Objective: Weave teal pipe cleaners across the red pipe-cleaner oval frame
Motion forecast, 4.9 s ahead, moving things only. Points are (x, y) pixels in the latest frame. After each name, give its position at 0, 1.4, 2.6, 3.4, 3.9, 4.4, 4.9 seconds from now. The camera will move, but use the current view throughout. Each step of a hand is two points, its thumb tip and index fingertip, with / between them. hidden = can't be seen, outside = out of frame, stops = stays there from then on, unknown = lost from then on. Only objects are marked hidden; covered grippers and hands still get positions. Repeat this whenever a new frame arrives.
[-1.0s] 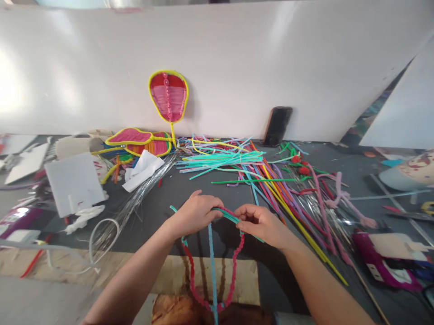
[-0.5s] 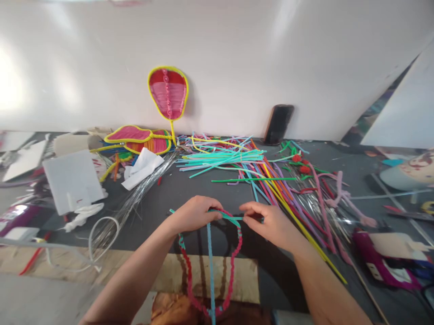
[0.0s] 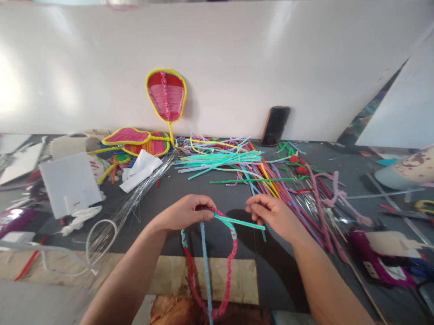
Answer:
teal pipe cleaner: (218, 217) (208, 204) (222, 215) (229, 216) stops
right hand: (250, 204)/(246, 205) (233, 227)/(236, 231) (231, 221)/(228, 211) (233, 216)/(238, 221) (234, 218)/(241, 221) stops

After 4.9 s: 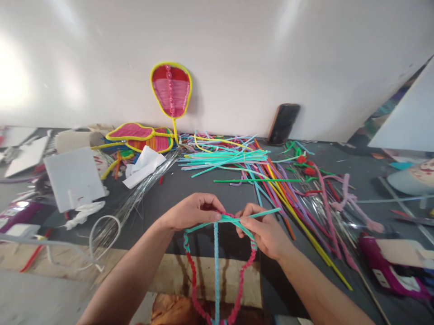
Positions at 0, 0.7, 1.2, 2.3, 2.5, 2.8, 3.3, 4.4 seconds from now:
red pipe-cleaner oval frame with blue stem: (217, 266) (220, 268) (223, 265) (223, 246) (218, 240) (214, 235) (210, 228) (216, 233)
teal pipe cleaner: (232, 219) (240, 221) (240, 218) (237, 207) (231, 203) (226, 199) (214, 192) (223, 196)
left hand: (224, 216)/(225, 215) (228, 223)/(229, 215) (217, 219)/(221, 208) (238, 206)/(240, 210) (228, 198)/(229, 210) (222, 194)/(224, 207) (217, 190)/(217, 196) (225, 197)/(223, 199)
right hand: (240, 219)/(248, 222) (235, 222)/(229, 217) (237, 215)/(238, 224) (248, 205)/(243, 211) (249, 207)/(249, 212) (244, 211)/(246, 216) (250, 209)/(249, 216) (242, 216)/(245, 222)

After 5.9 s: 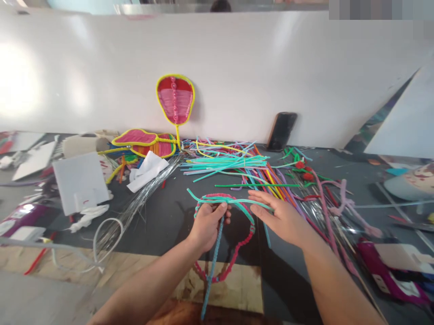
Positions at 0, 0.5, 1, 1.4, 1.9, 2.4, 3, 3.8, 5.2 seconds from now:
red pipe-cleaner oval frame with blue stem: (219, 238) (219, 248) (221, 246) (221, 245) (222, 245) (221, 245) (222, 245) (220, 247) (222, 249)
teal pipe cleaner: (229, 200) (228, 207) (225, 207) (224, 208) (225, 208) (226, 209) (225, 208) (231, 209) (222, 210)
left hand: (229, 201)/(229, 206) (227, 237)/(235, 232) (210, 205)/(211, 207) (205, 205)/(205, 209) (204, 204)/(204, 209) (204, 204)/(204, 209) (204, 205)/(212, 201) (235, 242)/(236, 214) outside/(238, 290)
right hand: (256, 206)/(250, 193) (234, 215)/(224, 207) (238, 214)/(228, 211) (240, 214)/(231, 212) (244, 213)/(240, 214) (252, 226)/(252, 230) (253, 227)/(244, 219) (243, 239)/(241, 220) (255, 257)/(238, 239)

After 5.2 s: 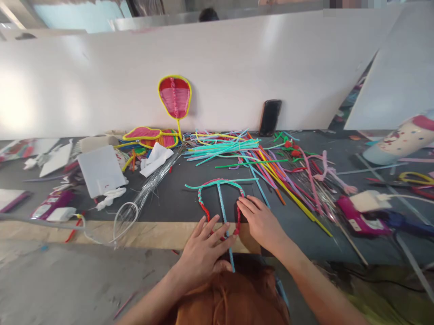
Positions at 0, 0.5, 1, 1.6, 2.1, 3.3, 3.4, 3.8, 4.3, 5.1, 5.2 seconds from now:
left hand: (230, 270)/(237, 237) (230, 263)/(235, 224) (230, 258)/(233, 225) (231, 259)/(235, 226) (230, 260)/(233, 223) (227, 237)/(233, 234) (225, 237)/(233, 232) (194, 210)/(205, 207) (206, 207)/(207, 210) (208, 209)/(227, 202) (202, 202)/(220, 195)
right hand: (251, 215)/(236, 204) (235, 183)/(233, 180) (233, 179)/(231, 176) (238, 203)/(235, 204) (241, 212)/(233, 211) (240, 226)/(236, 229) (241, 226)/(236, 228) (244, 219)/(235, 213) (219, 232)/(214, 227) (240, 212)/(233, 207) (241, 208)/(233, 202)

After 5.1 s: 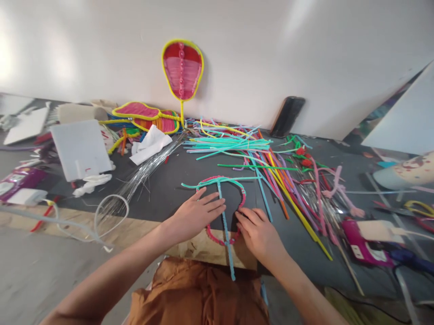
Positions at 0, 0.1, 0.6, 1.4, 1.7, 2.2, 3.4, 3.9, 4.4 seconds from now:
red pipe-cleaner oval frame with blue stem: (223, 210) (223, 212) (221, 211) (220, 209) (226, 212) (234, 224) (238, 222) (236, 221) (238, 216)
teal pipe cleaner: (221, 180) (221, 180) (218, 179) (217, 179) (224, 179) (230, 189) (229, 189) (225, 189) (228, 183)
left hand: (205, 214)/(227, 209) (199, 206)/(221, 200) (200, 184)/(196, 187) (201, 183)/(198, 185) (207, 183)/(206, 185) (215, 190)/(211, 193) (218, 190)/(212, 189) (210, 181)/(209, 182) (214, 189)/(219, 183)
right hand: (240, 222)/(233, 214) (243, 219)/(234, 210) (217, 187)/(211, 184) (218, 186)/(212, 182) (230, 173)/(223, 169) (229, 192)/(224, 190) (224, 182)/(218, 188) (222, 191)/(224, 196) (224, 183)/(225, 189)

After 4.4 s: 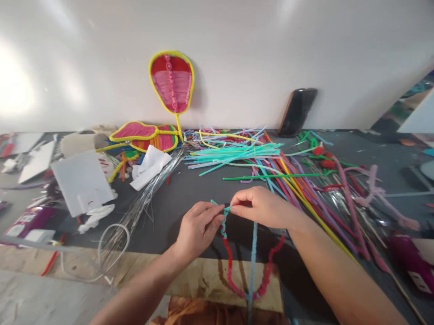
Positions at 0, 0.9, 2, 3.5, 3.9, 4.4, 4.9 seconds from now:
red pipe-cleaner oval frame with blue stem: (254, 250) (242, 237) (241, 243) (240, 251) (234, 251) (235, 256) (234, 258)
teal pipe cleaner: (237, 209) (247, 193) (257, 201) (242, 205) (237, 207) (240, 211) (245, 214)
left hand: (222, 216)/(227, 206) (214, 207)/(214, 211) (219, 212)/(219, 215) (217, 211)/(222, 213) (215, 205)/(217, 212) (218, 208)/(220, 212) (237, 213)/(236, 212)
right hand: (232, 208)/(235, 214) (233, 204)/(236, 207) (226, 202)/(224, 199) (228, 209)/(228, 203) (244, 200)/(243, 199) (254, 213)/(252, 216) (259, 217)/(256, 219)

